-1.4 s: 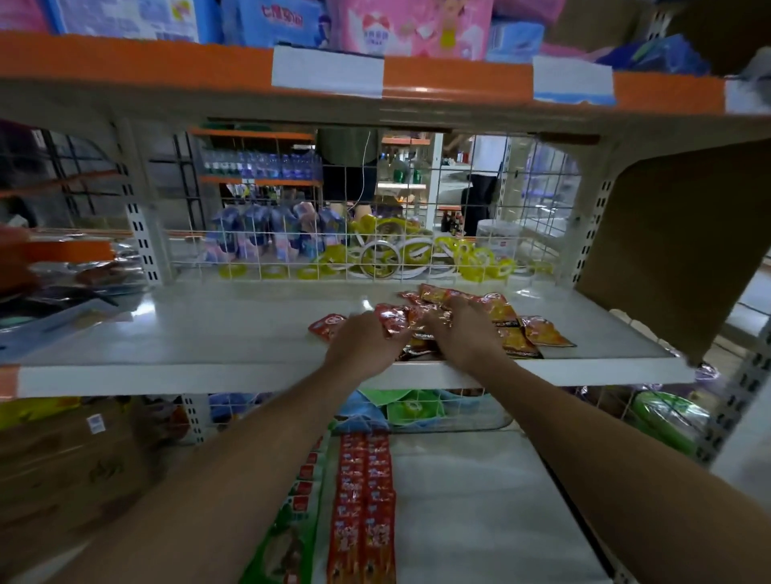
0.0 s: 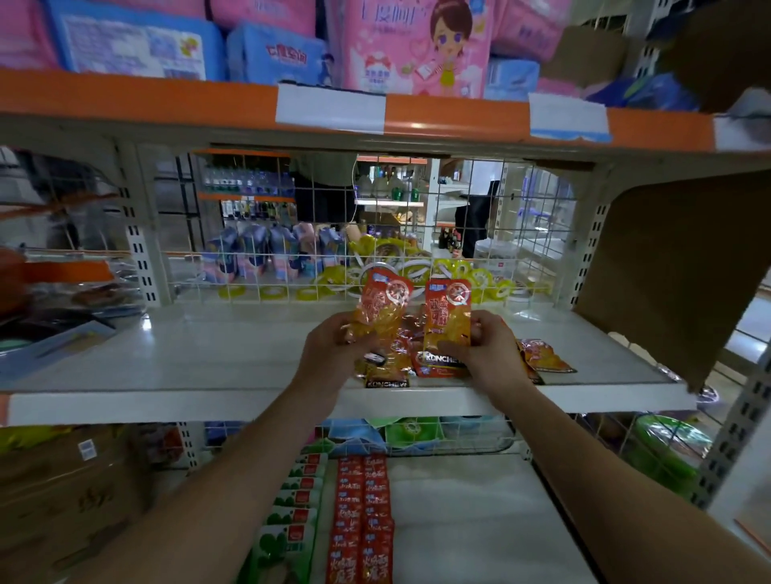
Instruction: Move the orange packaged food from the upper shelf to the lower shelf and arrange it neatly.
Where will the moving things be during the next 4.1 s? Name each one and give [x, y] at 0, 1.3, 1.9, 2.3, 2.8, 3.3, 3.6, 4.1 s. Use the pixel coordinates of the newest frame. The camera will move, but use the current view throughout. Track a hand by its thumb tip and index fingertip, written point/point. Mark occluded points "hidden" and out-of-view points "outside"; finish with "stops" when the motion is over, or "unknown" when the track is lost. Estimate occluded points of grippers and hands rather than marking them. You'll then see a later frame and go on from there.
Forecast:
orange Konchew snack packet: [381, 308] [375, 495] [395, 490] [413, 494] [417, 494] [412, 473] [412, 473] [408, 461]
orange Konchew snack packet: [446, 323] [409, 495] [435, 485] [447, 498] [448, 502] [450, 511] [447, 511] [417, 487]
left hand: [380, 341]/[375, 323] [374, 513]/[374, 490] [392, 503]/[394, 463] [409, 495]/[416, 469] [422, 505]/[426, 494] [411, 493]/[417, 468] [409, 496]/[418, 468] [396, 491]/[403, 467]
right hand: [440, 348]/[452, 327] [401, 520]/[409, 495] [430, 502]/[439, 481] [444, 515]/[451, 495] [443, 516]/[451, 495] [447, 529]/[454, 507] [443, 528]/[452, 505] [415, 503]/[424, 481]

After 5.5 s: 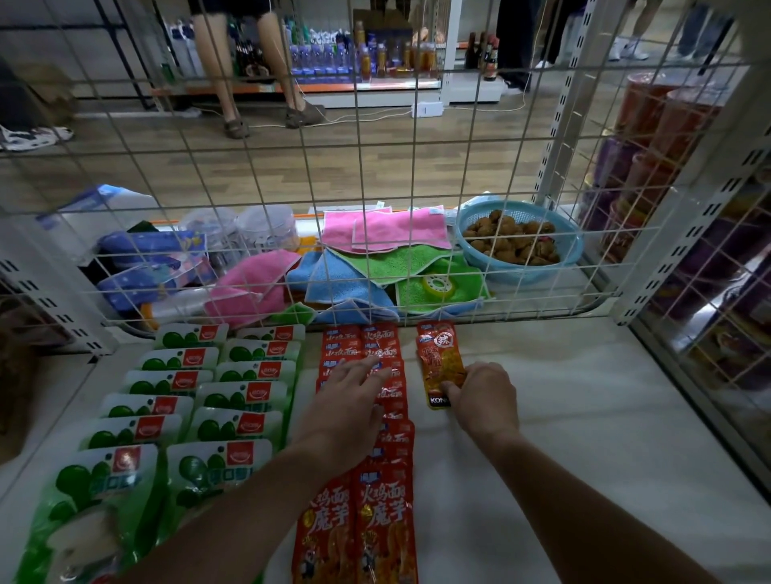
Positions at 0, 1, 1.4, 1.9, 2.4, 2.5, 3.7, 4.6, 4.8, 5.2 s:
orange Konchew snack packet: [442, 367] [447, 388] stops
orange Konchew snack packet: hidden outside outside outside outside outside hidden hidden hidden [280, 495]
left hand: [382, 396]/[390, 352] [389, 402]/[384, 353] [362, 443]/[345, 336] unknown
right hand: [444, 377]/[463, 377] [441, 390]/[463, 349] [409, 449]/[452, 340] unknown

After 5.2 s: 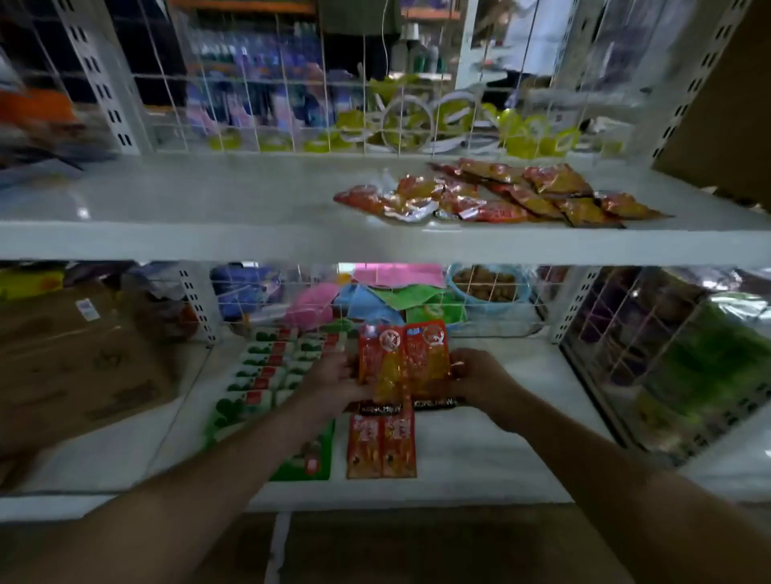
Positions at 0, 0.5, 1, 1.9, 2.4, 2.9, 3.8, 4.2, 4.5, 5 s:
orange Konchew snack packet: [382, 368] [410, 360] [443, 375] [442, 376] [434, 359] [434, 359] hidden hidden hidden hidden
orange Konchew snack packet: [429, 365] [440, 352] [486, 373] [475, 379] [442, 386] stops
left hand: [385, 396]/[379, 368] [409, 379]/[405, 360] [441, 387]/[446, 363] [439, 380]/[437, 364] [411, 369]/[411, 356] [415, 370]/[414, 359] [416, 368]/[409, 352] [403, 358]/[394, 339] [402, 338]/[385, 304] [395, 290]/[369, 244]
right hand: [425, 392]/[426, 372] [436, 373]/[436, 357] [481, 386]/[489, 377] [471, 393]/[480, 383] [434, 399]/[447, 389] [434, 401]/[445, 390] [441, 365]/[450, 360] [429, 348]/[445, 320] [414, 342]/[435, 308] [435, 287]/[459, 239]

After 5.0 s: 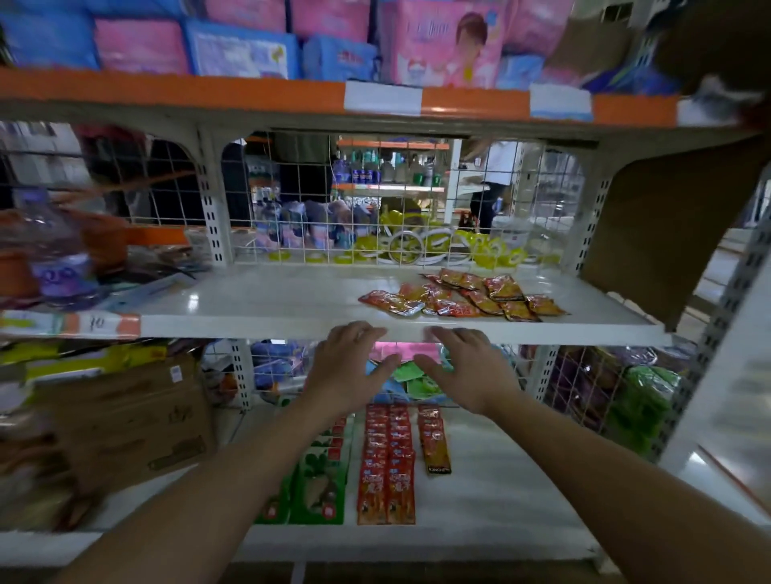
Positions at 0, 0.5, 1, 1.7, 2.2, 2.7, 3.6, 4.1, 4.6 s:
orange Konchew snack packet: [390, 302] [390, 302] [391, 296] [378, 291] [380, 279] [384, 272] [399, 344] [394, 403] [407, 412]
orange Konchew snack packet: [416, 291] [416, 291] [416, 291] [408, 298] [412, 296] [431, 272] [440, 342] [430, 401] [435, 411]
left hand: [397, 355]/[383, 329] [399, 302]/[388, 308] [409, 295]/[369, 297] [385, 297]/[366, 281] [375, 298]/[375, 283] [380, 290]/[379, 274] [393, 364]/[391, 337] [393, 420]/[388, 398] [409, 429]/[402, 409]
right hand: [418, 353]/[433, 327] [433, 300]/[450, 277] [428, 291]/[440, 289] [416, 292]/[423, 293] [402, 296]/[420, 285] [428, 293]/[429, 275] [441, 367]/[451, 352] [429, 419]/[428, 402] [435, 430]/[431, 412]

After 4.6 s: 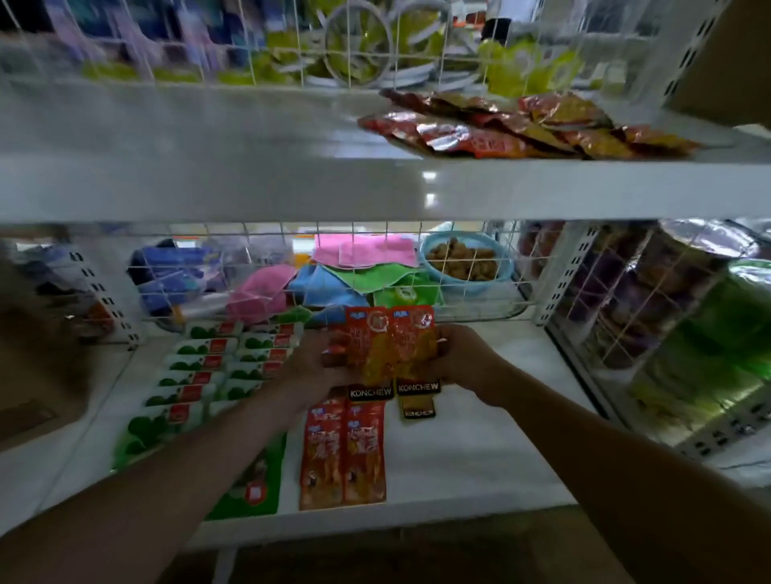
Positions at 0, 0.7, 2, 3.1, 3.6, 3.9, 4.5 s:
orange Konchew snack packet: [370, 352] [421, 401] [417, 382] hidden hidden hidden hidden
orange Konchew snack packet: [416, 349] [471, 361] [426, 423] [419, 420] stops
left hand: [373, 381]/[361, 345] [424, 420]/[413, 393] [392, 396]/[388, 381] [380, 385]/[369, 356] [334, 381]/[319, 334] [304, 372]/[298, 311] [401, 123]/[352, 102]
right hand: [416, 377]/[409, 348] [468, 380]/[472, 357] [421, 436]/[431, 406] [403, 389]/[415, 361] [363, 381]/[380, 333] [343, 364]/[378, 296] [538, 81]/[531, 93]

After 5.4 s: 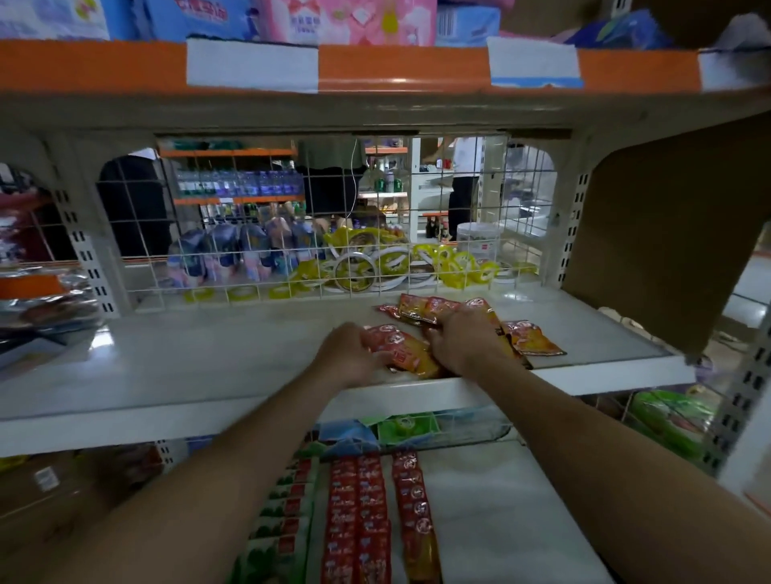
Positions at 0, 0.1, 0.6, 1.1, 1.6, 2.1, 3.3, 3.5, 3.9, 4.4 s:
orange Konchew snack packet: [400, 349] [398, 351] [378, 342] [324, 325] [331, 319] [325, 326] [344, 499] [353, 494] [382, 498] [426, 549]
orange Konchew snack packet: [423, 340] [423, 338] [425, 329] [388, 317] [382, 309] [387, 321] [390, 491] [392, 483] [408, 475] [452, 502]
left hand: [393, 354]/[374, 352] [380, 341]/[364, 352] [365, 342]/[340, 324] [303, 310]/[309, 299] [341, 347]/[326, 308] [328, 357]/[316, 316] [342, 535]/[336, 493] [356, 527]/[347, 484] [372, 523]/[373, 500] [423, 566]/[415, 536]
right hand: [427, 326]/[443, 322] [418, 327]/[429, 332] [412, 338]/[436, 331] [379, 331]/[384, 315] [378, 337]/[383, 314] [381, 354]/[391, 331] [388, 526]/[386, 494] [392, 512]/[391, 486] [408, 499]/[407, 477] [452, 522]/[456, 502]

